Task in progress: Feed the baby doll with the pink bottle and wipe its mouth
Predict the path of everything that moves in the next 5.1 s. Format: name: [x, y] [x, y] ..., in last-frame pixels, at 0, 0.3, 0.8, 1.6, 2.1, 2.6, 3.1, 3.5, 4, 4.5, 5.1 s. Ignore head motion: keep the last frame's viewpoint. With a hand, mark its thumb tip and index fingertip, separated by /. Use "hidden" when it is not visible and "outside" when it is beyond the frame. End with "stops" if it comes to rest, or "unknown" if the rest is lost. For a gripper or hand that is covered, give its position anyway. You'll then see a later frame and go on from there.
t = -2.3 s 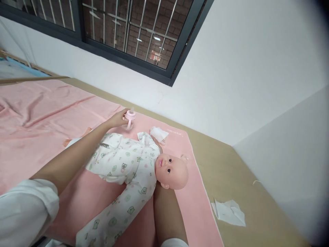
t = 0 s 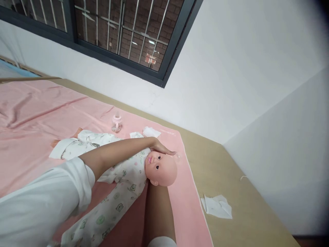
white tissue: [152, 132] [152, 132] [152, 132] [155, 135] [159, 137] [165, 146] [149, 152] [149, 154] [146, 159] [146, 170] [147, 169]
left hand: [178, 156]/[171, 168] [177, 156]/[172, 162] [172, 161]/[166, 163] [158, 138]/[152, 138] [170, 133]/[168, 137] [164, 135]/[170, 132] [149, 158]/[160, 143] [149, 158]/[145, 154] [154, 160]/[150, 159] [152, 165]/[148, 165] [152, 162]/[147, 163]

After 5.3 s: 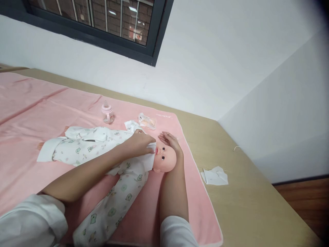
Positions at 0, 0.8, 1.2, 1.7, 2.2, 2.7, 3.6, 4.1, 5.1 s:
white tissue: [148, 156] [151, 150] [152, 152] [151, 152] [150, 159] [149, 158] [150, 152] stops
left hand: [151, 149]/[147, 148] [150, 143]/[151, 146] [150, 146]/[154, 152] [150, 146]/[150, 151] [150, 152]/[144, 149] [149, 150]/[145, 151] [148, 144]/[147, 149] [151, 142]/[150, 147] [154, 145]/[153, 149]

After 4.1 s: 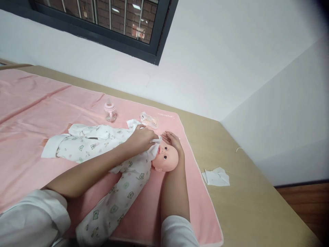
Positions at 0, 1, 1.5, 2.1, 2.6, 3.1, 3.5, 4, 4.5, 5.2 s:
white tissue: [153, 149] [154, 151] [153, 158] [151, 158] [151, 156] [151, 153] [153, 150] [154, 153] [155, 146] [146, 125]
left hand: [154, 141]/[153, 145] [156, 144]/[155, 148] [151, 151]/[150, 152] [154, 149]/[149, 150] [153, 148]/[148, 150] [153, 143]/[150, 147] [151, 141]/[152, 147] [153, 145]/[159, 149] [153, 139]/[159, 141] [136, 122]/[146, 125]
right hand: [166, 133]/[166, 132] [167, 132]/[166, 131] [167, 132]/[167, 131] [167, 132]/[167, 131] [166, 132]/[167, 131] [167, 132]/[166, 131] [167, 133]/[166, 132] [167, 132]/[166, 132] [170, 132]/[169, 130] [149, 125]/[149, 123]

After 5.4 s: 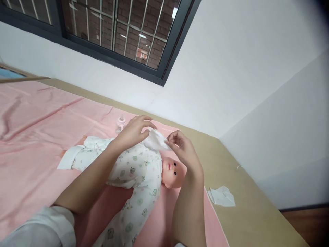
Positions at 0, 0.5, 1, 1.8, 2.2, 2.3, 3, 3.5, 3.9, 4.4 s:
pink baby bottle: [120, 124] [120, 124] [120, 124] [121, 124] [121, 124] [121, 124] [121, 126] [122, 128] [120, 126] [141, 127]
white tissue: [157, 141] [167, 137] [153, 130] [155, 133] stops
clear bottle cap: hidden [180, 153] [180, 153] [180, 153] [182, 154] [182, 154] [182, 155] [182, 155] [183, 155] [188, 141]
left hand: [146, 131]/[156, 130] [111, 107]/[116, 105] [109, 109]/[112, 108] [119, 127]/[117, 115] [118, 130]/[120, 115] [119, 131]/[119, 113] [120, 130]/[122, 120] [122, 133]/[123, 123] [120, 131]/[121, 122] [138, 134]/[145, 118]
right hand: [167, 140]/[170, 141] [170, 131]/[165, 131] [165, 133]/[159, 128] [181, 149]/[180, 146] [180, 151]/[183, 149] [179, 152]/[183, 149] [179, 154]/[183, 149] [179, 155]/[183, 149] [180, 154]/[184, 149] [188, 140]/[188, 135]

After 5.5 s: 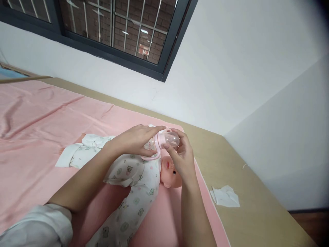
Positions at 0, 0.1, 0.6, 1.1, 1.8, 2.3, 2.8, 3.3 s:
pink baby bottle: [156, 143] [156, 143] [156, 143] [153, 145] [157, 141] [175, 136] [198, 152] [193, 150]
clear bottle cap: [173, 140] [172, 140] [172, 141] [168, 142] [170, 140] [194, 136] [207, 150] [200, 146]
left hand: [155, 150]/[165, 129] [155, 150]/[165, 130] [154, 149]/[166, 133] [151, 150]/[163, 133] [154, 148]/[165, 132] [154, 144]/[164, 127] [132, 128]/[130, 126] [132, 125]/[131, 122]
right hand: [165, 143]/[171, 130] [164, 143]/[170, 130] [163, 144]/[170, 130] [159, 145]/[166, 130] [158, 145]/[168, 127] [180, 136]/[197, 125] [197, 149]/[215, 147] [187, 153]/[197, 149]

